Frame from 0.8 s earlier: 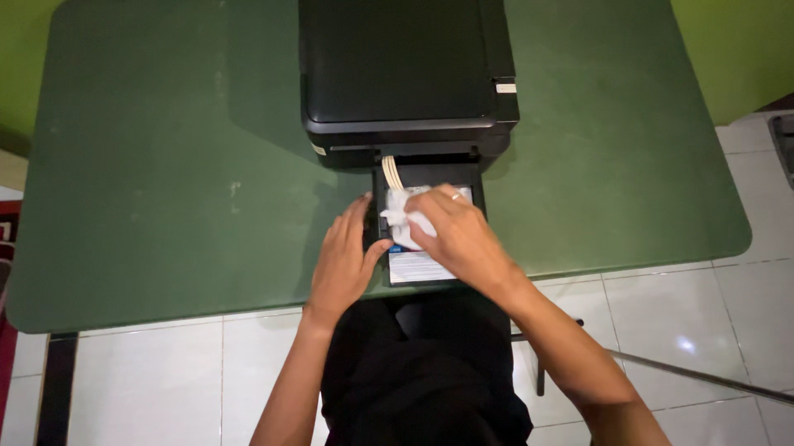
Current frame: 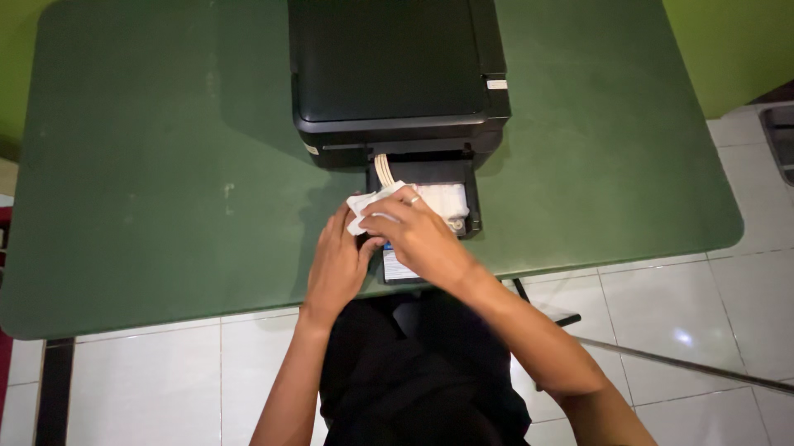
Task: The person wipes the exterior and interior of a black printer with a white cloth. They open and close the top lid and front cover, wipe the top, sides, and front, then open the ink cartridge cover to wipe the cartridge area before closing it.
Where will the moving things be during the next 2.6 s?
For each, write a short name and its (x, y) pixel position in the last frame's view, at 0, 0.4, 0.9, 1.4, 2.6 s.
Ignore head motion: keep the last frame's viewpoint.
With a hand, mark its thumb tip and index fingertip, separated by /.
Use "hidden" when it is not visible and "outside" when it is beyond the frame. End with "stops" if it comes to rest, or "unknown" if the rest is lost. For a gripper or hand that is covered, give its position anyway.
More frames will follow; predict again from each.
white cloth: (375, 208) (380, 227) (438, 208) (471, 201) (445, 177)
right hand: (391, 237)/(365, 224) (399, 253)/(377, 236) (437, 218)/(430, 206) (469, 200)/(466, 174) (454, 184)/(443, 155)

